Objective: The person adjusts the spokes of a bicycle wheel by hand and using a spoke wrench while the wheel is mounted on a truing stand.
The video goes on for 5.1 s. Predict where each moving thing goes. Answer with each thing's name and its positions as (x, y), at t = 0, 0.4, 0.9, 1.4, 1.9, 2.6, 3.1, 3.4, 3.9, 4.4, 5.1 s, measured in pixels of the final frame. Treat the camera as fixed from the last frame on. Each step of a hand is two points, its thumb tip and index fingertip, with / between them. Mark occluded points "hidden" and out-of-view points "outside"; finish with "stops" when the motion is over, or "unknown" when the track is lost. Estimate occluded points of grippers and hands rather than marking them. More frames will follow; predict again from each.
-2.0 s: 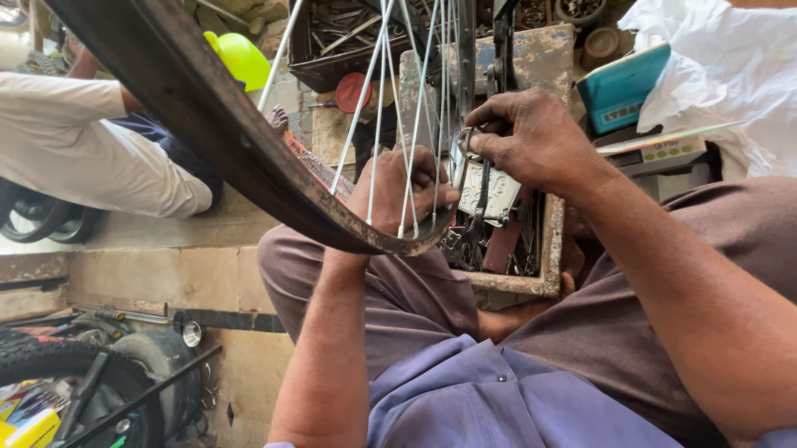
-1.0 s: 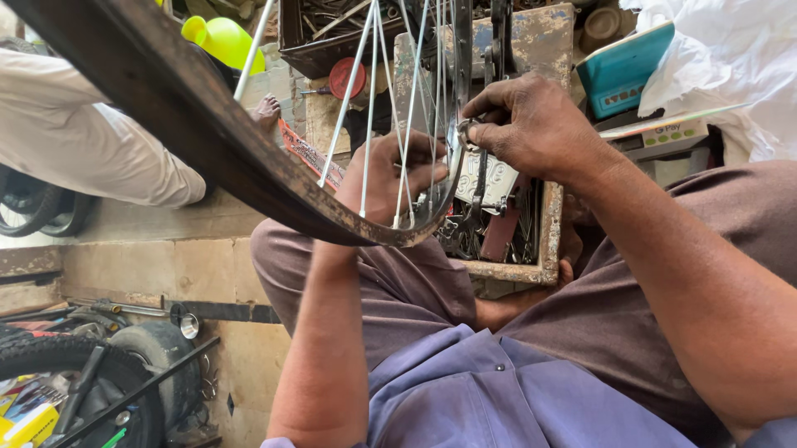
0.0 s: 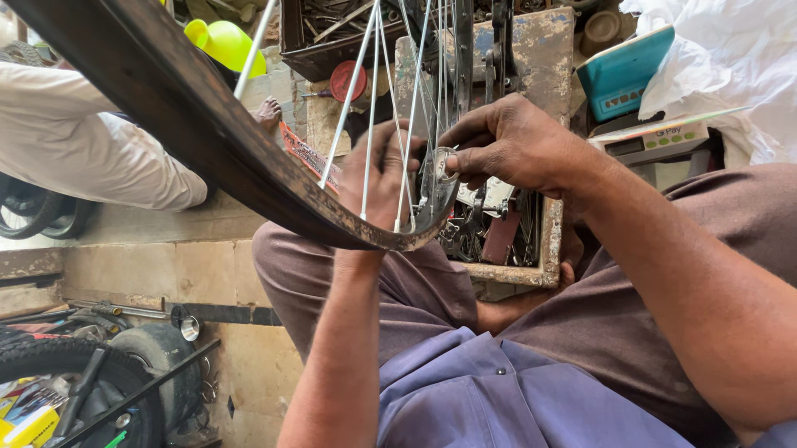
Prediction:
spoked bicycle wheel: (243, 139) (235, 145) (242, 130) (223, 114) (234, 124) (245, 148) (244, 129) (243, 120) (240, 111) (236, 110) (231, 113)
small round metal spoke wrench: (443, 164) (430, 177) (442, 176) (435, 184) (437, 172) (438, 177) (446, 177) (440, 167) stops
left hand: (403, 131)/(411, 126) (414, 133)/(415, 165) (430, 137)/(419, 134) (436, 147)/(427, 144) (422, 134)/(406, 129) (422, 140)/(432, 150) (430, 139)/(419, 139) (424, 137)/(425, 142) (424, 137)/(421, 135) (427, 138)/(422, 131) (427, 136)/(426, 131)
right hand: (448, 162)/(440, 147) (437, 186)/(428, 160) (441, 181)/(425, 163) (442, 201)/(441, 169) (442, 162)/(429, 135) (439, 172)/(434, 171) (454, 176)/(444, 158) (445, 177)/(436, 164) (456, 180)/(442, 163) (460, 173)/(444, 156) (452, 169)/(441, 158)

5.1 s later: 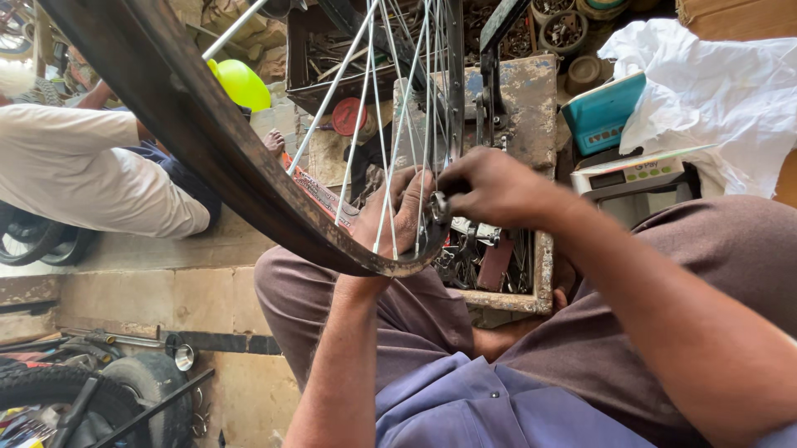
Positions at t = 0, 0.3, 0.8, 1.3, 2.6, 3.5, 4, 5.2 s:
spoked bicycle wheel: (247, 152) (250, 152) (253, 151) (247, 148) (251, 153) (279, 132) (273, 135) (231, 142)
small round metal spoke wrench: (438, 205) (436, 205) (434, 210) (435, 212) (442, 211) (442, 212) (440, 213) (461, 195)
left hand: (425, 175)/(424, 170) (431, 179)/(416, 171) (430, 181)/(412, 172) (424, 181)/(418, 172) (432, 185)/(406, 162) (430, 176)/(423, 171) (426, 176)/(420, 172) (410, 170)/(415, 162)
right hand: (447, 204)/(436, 194) (434, 213)/(427, 186) (436, 217)/(433, 203) (438, 216)/(426, 207) (442, 220)/(430, 199) (459, 212)/(447, 193) (454, 215)/(444, 198) (459, 196)/(457, 185)

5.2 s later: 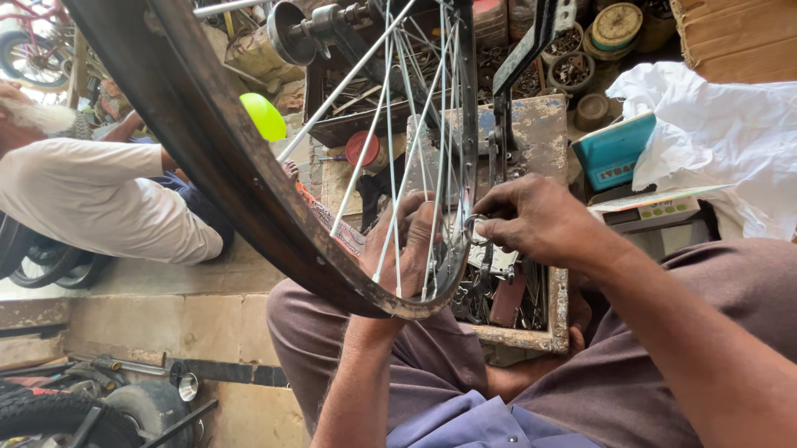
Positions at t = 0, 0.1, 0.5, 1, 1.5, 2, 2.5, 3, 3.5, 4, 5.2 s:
spoked bicycle wheel: (255, 177) (254, 172) (238, 176) (263, 190) (283, 202) (299, 193) (299, 193) (275, 198) (263, 197) (316, 184) (363, 169)
small round metal spoke wrench: (476, 229) (467, 231) (446, 245) (450, 245) (446, 267) (453, 250) (453, 246) (458, 230) (457, 238) (460, 254) (460, 256)
left hand: (427, 206)/(430, 197) (421, 205)/(427, 197) (435, 220)/(442, 219) (440, 232)/(444, 229) (456, 240)/(449, 245) (449, 225)/(455, 234) (456, 246)/(446, 237) (416, 231)/(415, 210) (446, 221)/(446, 230) (458, 223)/(467, 232) (463, 225)/(461, 228)
right hand: (474, 230)/(471, 218) (467, 234)/(466, 221) (460, 249)/(458, 218) (461, 255)/(447, 226) (456, 263)/(437, 238) (447, 251)/(441, 237) (455, 252)/(448, 232) (469, 226)/(462, 212) (467, 241)/(467, 234) (461, 254)/(446, 230) (459, 259)/(439, 235)

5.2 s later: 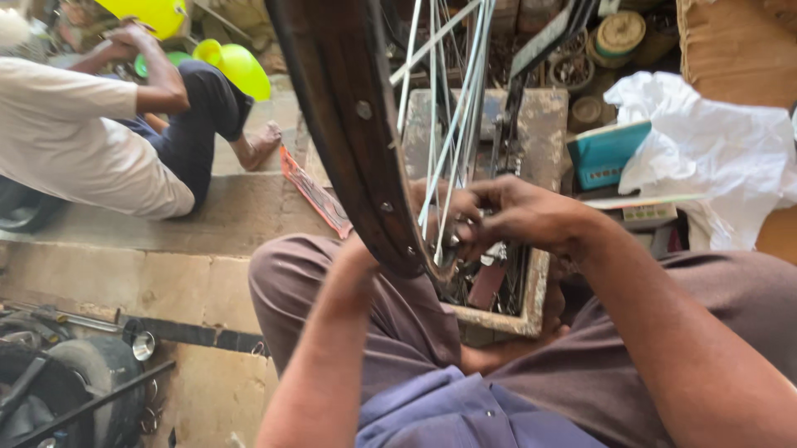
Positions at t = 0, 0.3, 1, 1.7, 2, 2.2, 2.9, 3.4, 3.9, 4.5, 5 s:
spoked bicycle wheel: (367, 139) (361, 158) (342, 164) (352, 166) (335, 166) (304, 164) (279, 162) (270, 162) (308, 162) (276, 177) (266, 181)
small round metal spoke wrench: (458, 236) (451, 247) (451, 237) (456, 236) (452, 227) (448, 223) (452, 220) (457, 229) (456, 239) (454, 218) (450, 225)
left hand: (466, 205)/(461, 209) (461, 222)/(451, 202) (453, 212)/(447, 205) (456, 230)/(454, 202) (451, 229)/(451, 204) (443, 213)/(440, 195) (437, 216)/(443, 205) (459, 209)/(455, 204) (474, 203)/(463, 214) (451, 193)/(454, 208) (452, 200)/(448, 206)
right hand: (459, 239)/(438, 214) (466, 245)/(441, 210) (461, 242)/(440, 201) (458, 234)/(440, 206) (463, 239)/(443, 199) (464, 221)/(447, 200) (468, 246)/(450, 197) (468, 239)/(453, 201) (468, 234)/(454, 206) (464, 227)/(452, 201) (460, 231)/(447, 196)

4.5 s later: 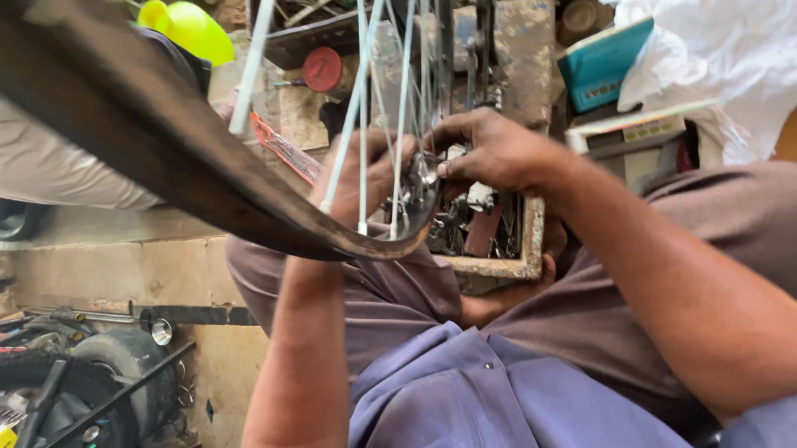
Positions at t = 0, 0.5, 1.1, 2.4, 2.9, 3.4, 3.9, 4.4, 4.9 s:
spoked bicycle wheel: (205, 149) (193, 156) (226, 151) (202, 156) (207, 128) (186, 74) (220, 89) (274, 97) (290, 122)
small round metal spoke wrench: (427, 169) (422, 178) (423, 181) (418, 168) (421, 179) (418, 166) (402, 161) (413, 168) (414, 167)
left hand: (415, 143)/(422, 159) (416, 150)/(414, 157) (424, 149)/(427, 154) (412, 151)/(413, 143) (416, 152)/(425, 159) (405, 151)/(426, 151) (371, 142)/(378, 131) (388, 147)/(390, 140) (389, 146)/(384, 136)
right hand: (438, 178)/(423, 150) (432, 185)/(416, 145) (422, 176)/(414, 157) (439, 187)/(414, 141) (428, 179)/(409, 163) (426, 171)/(416, 152) (405, 174)/(396, 155) (425, 171)/(405, 150) (420, 168)/(408, 152)

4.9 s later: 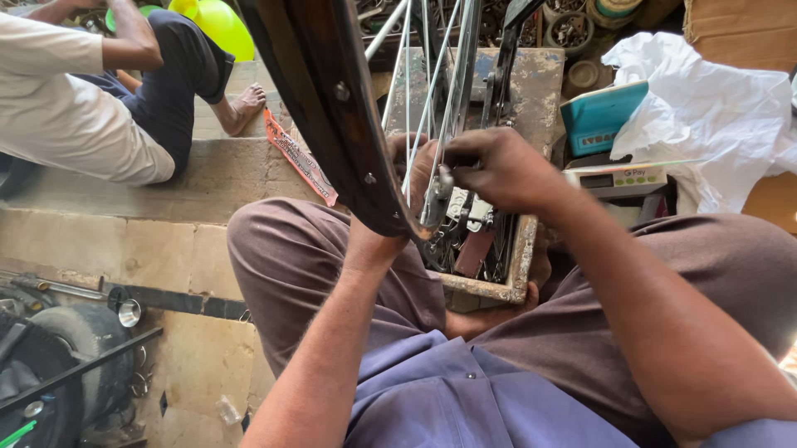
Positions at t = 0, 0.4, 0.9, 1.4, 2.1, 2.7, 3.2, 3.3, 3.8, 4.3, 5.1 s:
spoked bicycle wheel: (346, 119) (346, 130) (351, 136) (345, 144) (352, 146) (352, 148) (363, 149) (360, 151) (350, 157) (327, 113) (377, 52)
small round metal spoke wrench: (442, 180) (440, 177) (442, 180) (444, 181) (450, 179) (453, 178) (456, 173) (454, 177) (450, 178) (444, 197) (445, 215)
left hand: (431, 154)/(424, 146) (432, 154)/(427, 143) (433, 151)/(429, 146) (433, 153)/(431, 142) (435, 153)/(432, 148) (436, 149)/(438, 143) (442, 147)/(438, 144) (439, 148)/(440, 148) (438, 161)/(438, 144) (447, 170)/(438, 173) (446, 182)/(442, 175)
right hand: (448, 181)/(437, 167) (446, 189)/(440, 162) (456, 189)/(443, 165) (456, 187)/(447, 167) (462, 187)/(447, 165) (462, 181)/(452, 166) (467, 172)/(451, 156) (463, 175)/(447, 161) (452, 183)/(450, 167) (453, 195)/(445, 179) (445, 207)/(440, 185)

